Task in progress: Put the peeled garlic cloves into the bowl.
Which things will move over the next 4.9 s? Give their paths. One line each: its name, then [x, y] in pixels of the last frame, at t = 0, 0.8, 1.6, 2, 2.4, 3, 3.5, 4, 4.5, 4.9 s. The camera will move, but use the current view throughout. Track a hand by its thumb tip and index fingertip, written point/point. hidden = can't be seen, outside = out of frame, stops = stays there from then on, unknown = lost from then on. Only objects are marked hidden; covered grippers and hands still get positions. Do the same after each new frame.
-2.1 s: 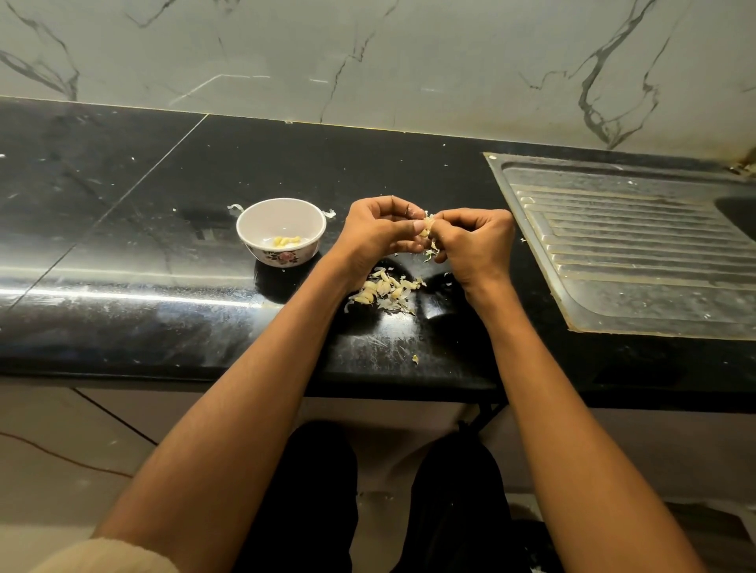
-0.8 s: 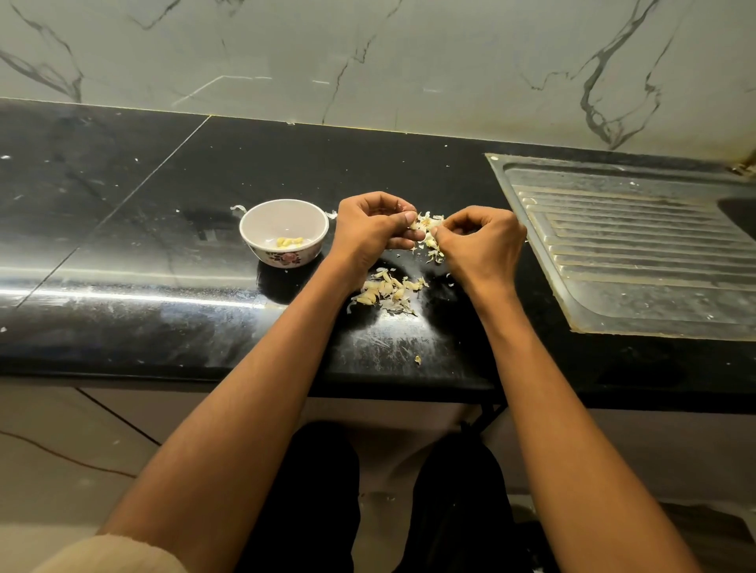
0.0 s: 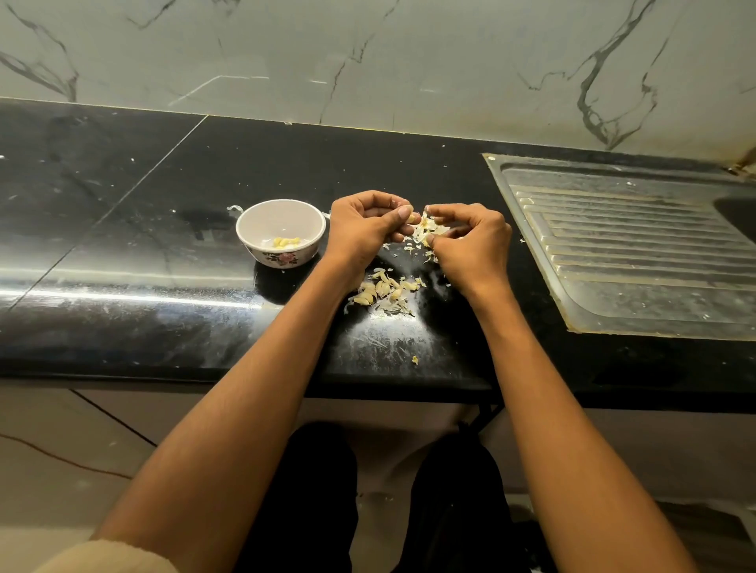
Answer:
left hand: [407, 214]/[405, 211] [415, 232]/[413, 216] [418, 225]/[418, 216] [409, 222]/[420, 216] [416, 222]/[424, 220] [418, 224]/[426, 224] [410, 219]/[425, 223] [407, 214]/[419, 214] stops
right hand: [430, 237]/[426, 213] [426, 225]/[422, 222] [428, 221]/[424, 224] [430, 225]/[424, 225] [423, 222]/[421, 223] [423, 222]/[421, 224] [434, 226]/[429, 222] [446, 209]/[443, 233] [439, 235]/[432, 215] [432, 219]/[427, 214]

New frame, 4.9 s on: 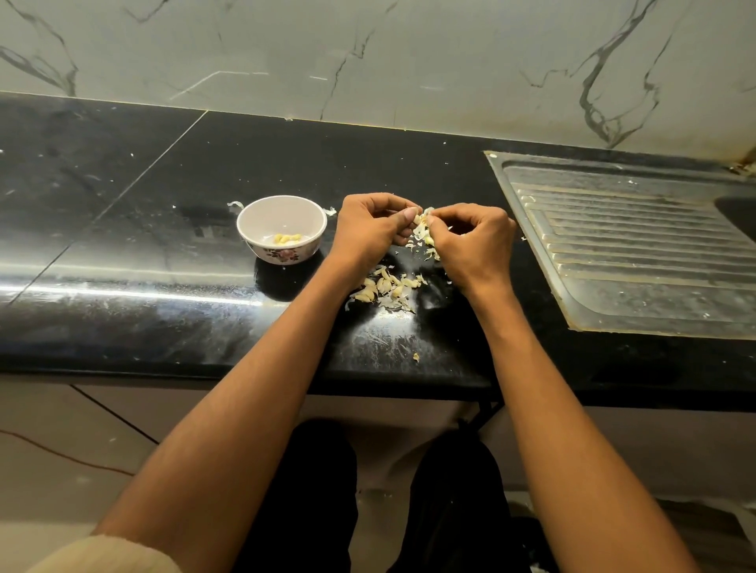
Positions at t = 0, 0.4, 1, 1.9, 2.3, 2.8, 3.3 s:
left hand: [411, 214]/[416, 214] [417, 228]/[424, 217] stops
right hand: [433, 216]/[429, 211] [426, 222]/[424, 217] [428, 224]/[423, 225] [447, 206]/[441, 234] [440, 237]/[434, 231] [444, 238]/[447, 242] [439, 236]/[433, 203]

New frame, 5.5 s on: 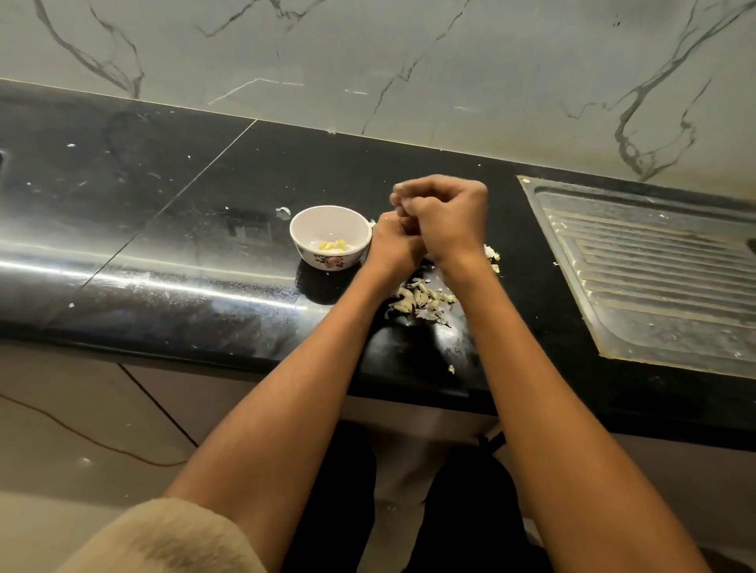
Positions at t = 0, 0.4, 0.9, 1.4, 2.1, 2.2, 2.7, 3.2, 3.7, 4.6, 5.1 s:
small garlic clove: hidden hidden hidden hidden hidden hidden [471, 254] [489, 250] [469, 256] [468, 235] [451, 237]
left hand: [417, 234]/[418, 228] [426, 223]/[441, 229] [421, 226]/[434, 218] [409, 250]/[419, 242] [405, 267]/[412, 255] [403, 277]/[410, 261] [456, 319]/[455, 325] [456, 321]/[457, 287] [392, 294]/[390, 301] [435, 250]/[448, 227] [450, 238]/[454, 235]
right hand: [408, 209]/[394, 194] [458, 271]/[441, 265] [416, 308]/[407, 297] [413, 299]/[420, 296] [414, 310]/[410, 300] [415, 302]/[417, 297] [470, 253]/[471, 255] [490, 251]/[491, 253] [472, 258]/[474, 261] [467, 236]/[468, 234] [458, 236]/[459, 234]

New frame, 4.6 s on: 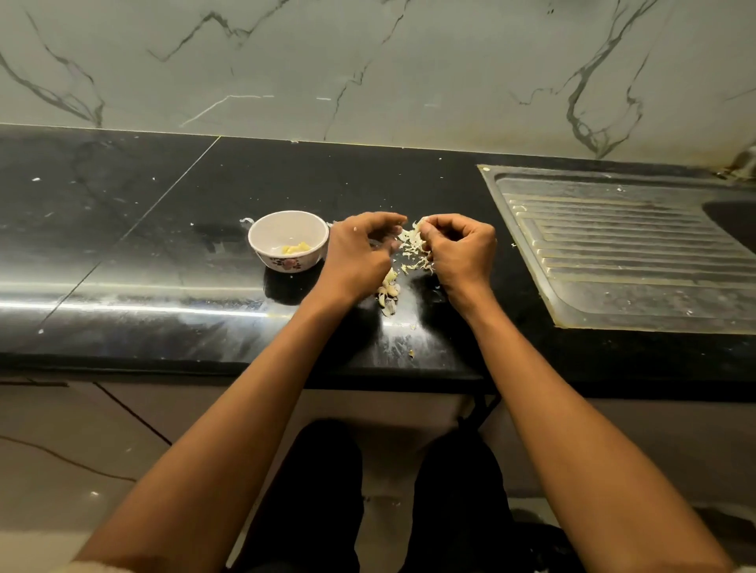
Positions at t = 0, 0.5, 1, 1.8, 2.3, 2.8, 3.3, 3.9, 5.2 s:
small garlic clove: [421, 226] [406, 229] [400, 230] [404, 219] [403, 227] [408, 230] stops
left hand: [391, 243]/[401, 220] [406, 230]/[408, 227] [392, 227]/[393, 241] [404, 219]/[405, 227] [401, 222]/[401, 228] [404, 228]/[405, 231] [404, 227]/[408, 230] [410, 230]/[407, 231] [407, 233]/[406, 231]
right hand: [421, 227]/[420, 225] [413, 228]/[413, 226] [420, 227]/[415, 208] [403, 228]/[411, 230] [410, 232]/[407, 229] [411, 235]/[406, 232] [414, 230]/[410, 231] [411, 226]/[412, 232] [422, 224]/[417, 234]

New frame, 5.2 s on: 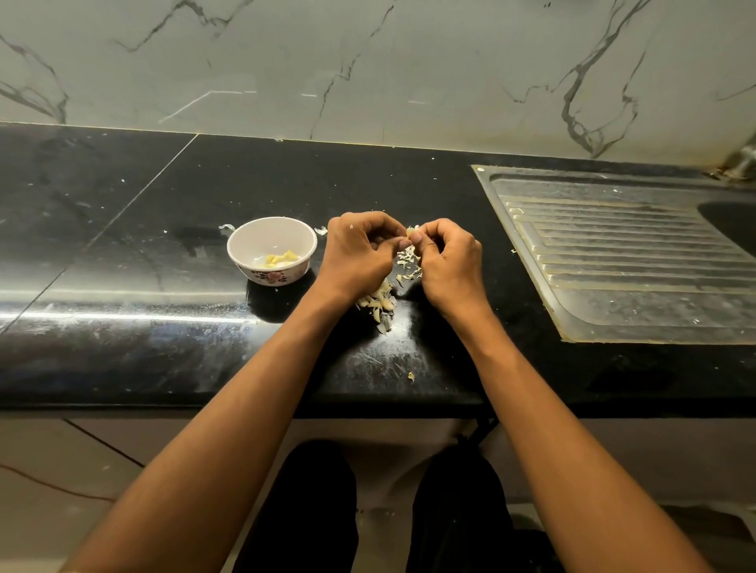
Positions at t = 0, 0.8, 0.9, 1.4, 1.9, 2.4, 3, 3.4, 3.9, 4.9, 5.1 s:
right hand: [418, 231]/[413, 242] [415, 228]/[418, 235] [407, 233]/[414, 231] [406, 234]/[410, 241] [412, 231]/[409, 241] [411, 239]/[412, 240] [411, 244]/[408, 238] [408, 251]/[410, 261] [404, 250]/[405, 255] [422, 237]/[417, 239] [425, 236]/[419, 238]

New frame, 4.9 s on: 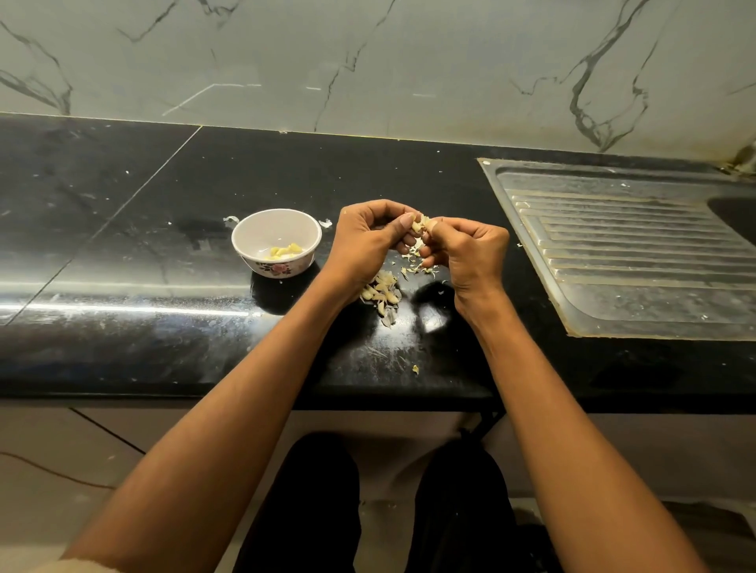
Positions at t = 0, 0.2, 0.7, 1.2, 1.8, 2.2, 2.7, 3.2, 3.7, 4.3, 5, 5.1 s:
right hand: [427, 229]/[422, 231] [431, 229]/[424, 230] [416, 230]/[413, 232] [414, 238]/[410, 237] [419, 232]/[413, 245] [432, 231]/[426, 231] [428, 245]/[434, 244] [426, 247]/[420, 220] [413, 229]/[415, 217] [411, 227]/[422, 225] [418, 235]/[414, 234] [420, 235]/[415, 235]

